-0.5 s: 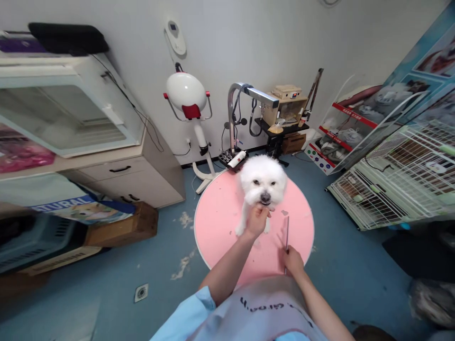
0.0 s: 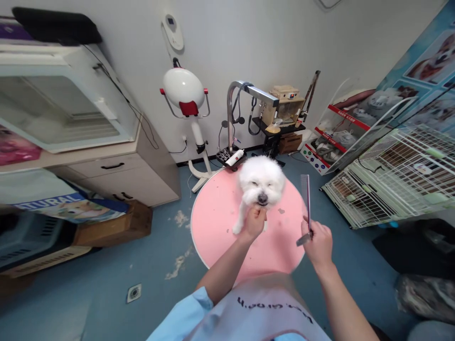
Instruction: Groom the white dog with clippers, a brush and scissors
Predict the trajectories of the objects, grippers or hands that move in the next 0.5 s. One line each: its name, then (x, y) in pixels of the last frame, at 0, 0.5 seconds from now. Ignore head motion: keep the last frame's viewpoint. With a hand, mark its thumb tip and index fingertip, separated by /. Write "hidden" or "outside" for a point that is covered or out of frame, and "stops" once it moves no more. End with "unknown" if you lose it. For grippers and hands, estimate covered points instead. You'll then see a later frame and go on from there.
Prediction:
silver grooming scissors: (305, 239) (264, 252)
purple metal grooming comb: (307, 204) (265, 226)
right hand: (300, 223)/(295, 221) (269, 241)/(263, 242)

